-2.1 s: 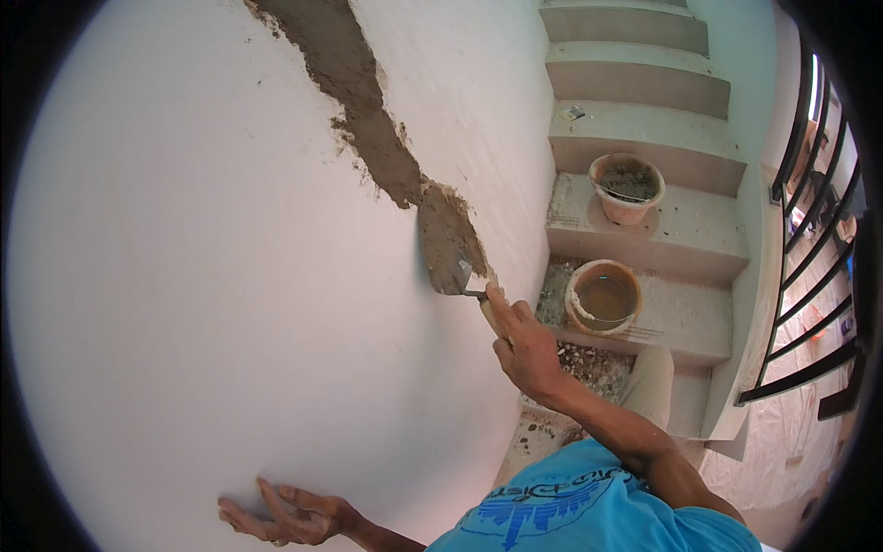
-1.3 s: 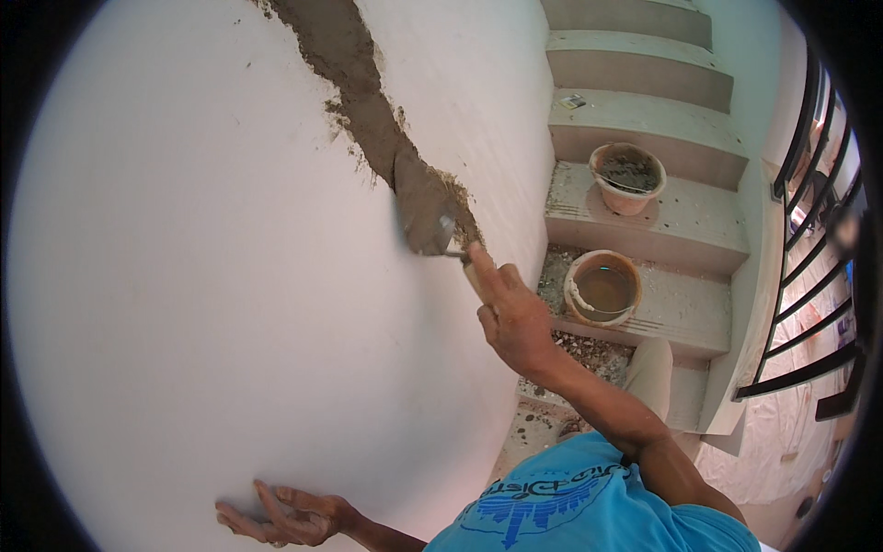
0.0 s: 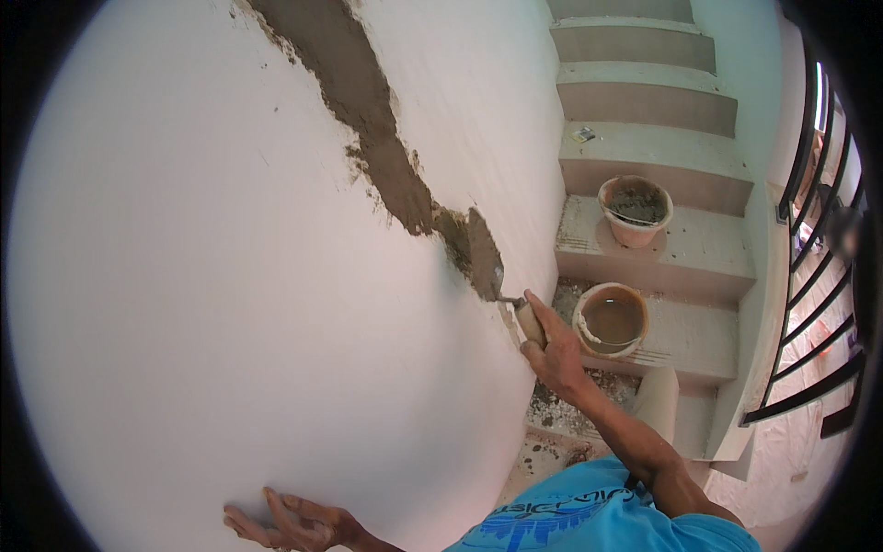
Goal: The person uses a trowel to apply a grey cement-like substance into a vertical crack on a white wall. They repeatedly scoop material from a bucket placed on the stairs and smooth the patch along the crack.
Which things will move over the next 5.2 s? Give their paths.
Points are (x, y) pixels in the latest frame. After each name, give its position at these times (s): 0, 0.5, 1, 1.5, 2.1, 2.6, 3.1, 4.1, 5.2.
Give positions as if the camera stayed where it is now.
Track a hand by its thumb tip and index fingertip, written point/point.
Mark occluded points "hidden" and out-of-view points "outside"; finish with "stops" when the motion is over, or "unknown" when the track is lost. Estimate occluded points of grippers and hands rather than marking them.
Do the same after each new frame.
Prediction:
pointed trowel with wooden handle: (490, 273) (459, 208) (479, 252) (480, 267) (466, 257) (532, 336) (576, 300) (655, 219) (653, 233)
left hand: (280, 502)/(263, 487) (281, 504)/(261, 486) (281, 505)/(263, 488) (282, 506)/(262, 490) (280, 505)/(261, 489) (267, 500)/(249, 492) (281, 482)/(255, 477) (297, 452)/(244, 463) (286, 459)/(247, 455)
right hand: (528, 344)/(533, 290) (506, 285)/(507, 222) (517, 315)/(515, 262) (516, 332)/(517, 277) (507, 332)/(508, 273) (558, 386)/(560, 352) (598, 349)/(600, 332) (679, 235)/(682, 227) (661, 248)/(654, 248)

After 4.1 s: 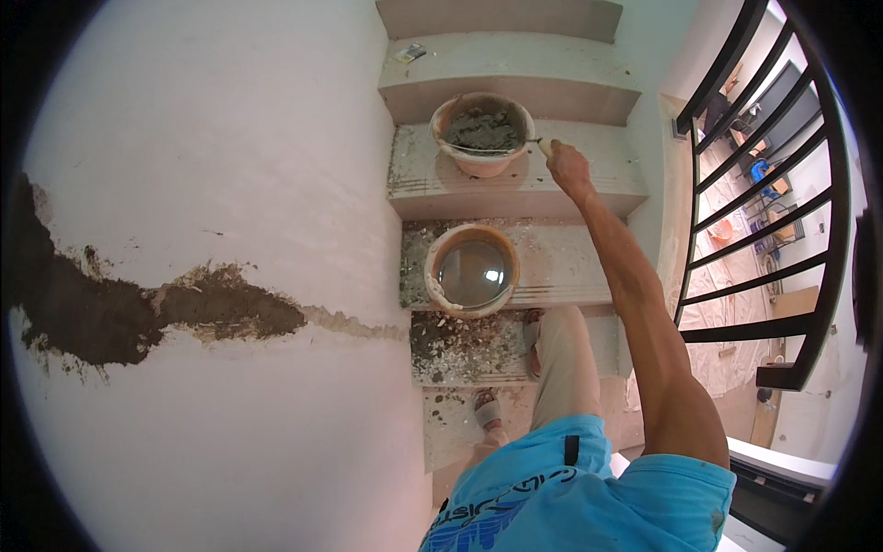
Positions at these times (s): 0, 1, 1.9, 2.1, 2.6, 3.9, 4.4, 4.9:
pointed trowel with wooden handle: (516, 139) (515, 160) (464, 268) (483, 261) (496, 237) (512, 122) (501, 121) (492, 125)
right hand: (551, 156)/(555, 146) (528, 178)/(519, 177) (502, 299)/(494, 294) (515, 292)/(510, 293) (526, 263)/(526, 260) (542, 125)/(543, 123) (527, 115)/(525, 114) (510, 123)/(515, 117)

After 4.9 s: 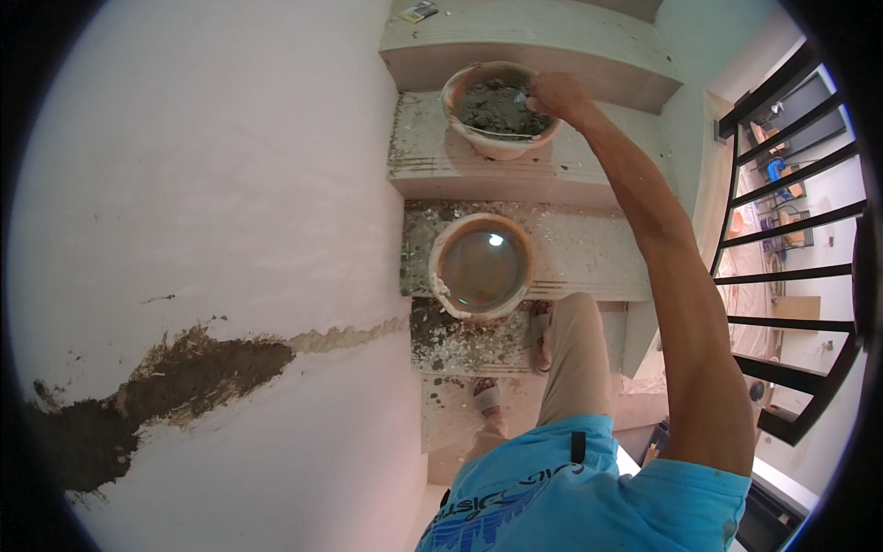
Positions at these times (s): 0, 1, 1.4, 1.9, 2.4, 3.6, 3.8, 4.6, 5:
pointed trowel with wooden handle: (516, 101) (504, 256) (468, 293) (444, 328) (371, 369) (351, 359) (325, 385) (260, 374) (243, 347)
right hand: (538, 101)/(544, 94) (553, 285)/(547, 290) (527, 322)/(515, 317) (486, 390)/(476, 374) (402, 464)/(381, 410) (353, 464)/(347, 411) (388, 460)/(363, 416) (338, 418)/(326, 388) (317, 390)/(308, 359)

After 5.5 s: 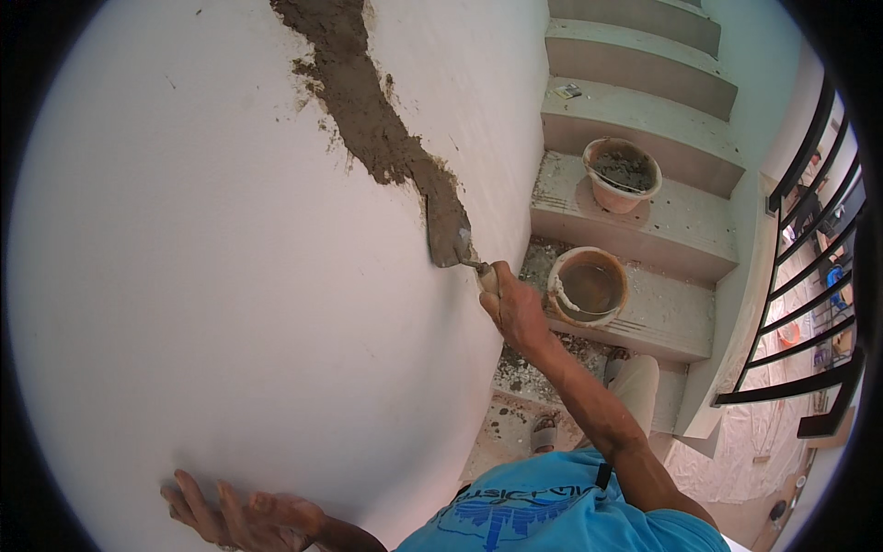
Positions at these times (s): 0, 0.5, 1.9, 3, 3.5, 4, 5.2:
pointed trowel with wooden handle: (453, 241) (457, 244) (424, 260) (461, 261) (449, 251) (447, 249) (476, 262)
right hand: (484, 295)/(495, 276) (498, 308)/(508, 286) (462, 330)/(477, 308) (475, 326)/(480, 314) (478, 313)/(492, 293) (480, 315)/(495, 294) (503, 320)/(518, 302)

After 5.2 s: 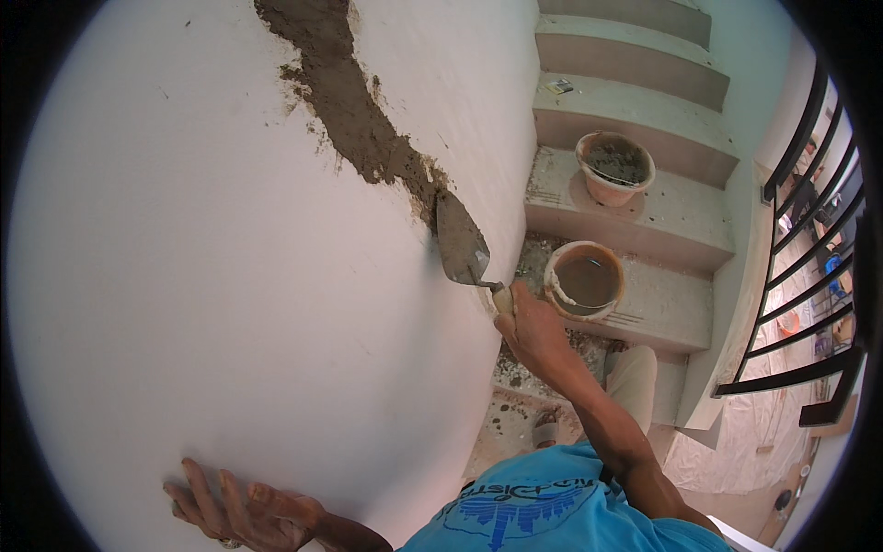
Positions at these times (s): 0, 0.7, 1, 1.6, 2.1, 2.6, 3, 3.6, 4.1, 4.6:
pointed trowel with wooden handle: (469, 258) (463, 240) (439, 218) (440, 245) (458, 261) (452, 257) (436, 235) (448, 233) (447, 234) (430, 231)
right hand: (498, 315)/(512, 297) (496, 308)/(508, 287) (478, 289)/(490, 265) (475, 309)/(488, 288) (485, 319)/(500, 302) (479, 316)/(495, 300) (467, 303)/(485, 288) (481, 296)/(495, 283) (482, 301)/(499, 287) (466, 299)/(481, 280)

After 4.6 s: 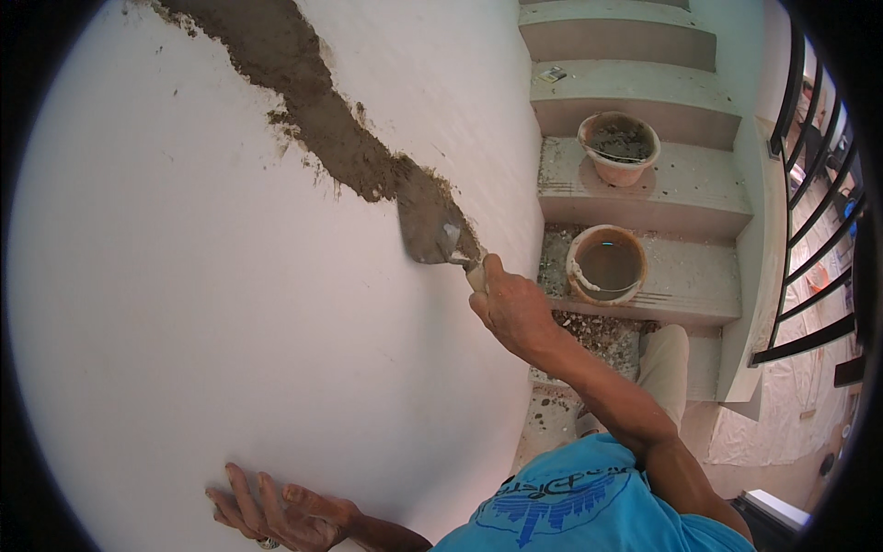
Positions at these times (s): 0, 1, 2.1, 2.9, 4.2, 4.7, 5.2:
pointed trowel with wooden handle: (440, 237) (464, 251) (529, 303) (464, 211) (406, 191) stops
left hand: (280, 490)/(260, 470) (278, 482)/(260, 466) (270, 483)/(257, 465) (268, 512)/(223, 507) (269, 509)/(228, 507) stops
right hand: (483, 298)/(496, 279) (499, 306)/(512, 288) (552, 330)/(553, 342) (503, 259)/(507, 243) (458, 250)/(473, 227) (458, 257)/(473, 236) (463, 252)/(477, 231)

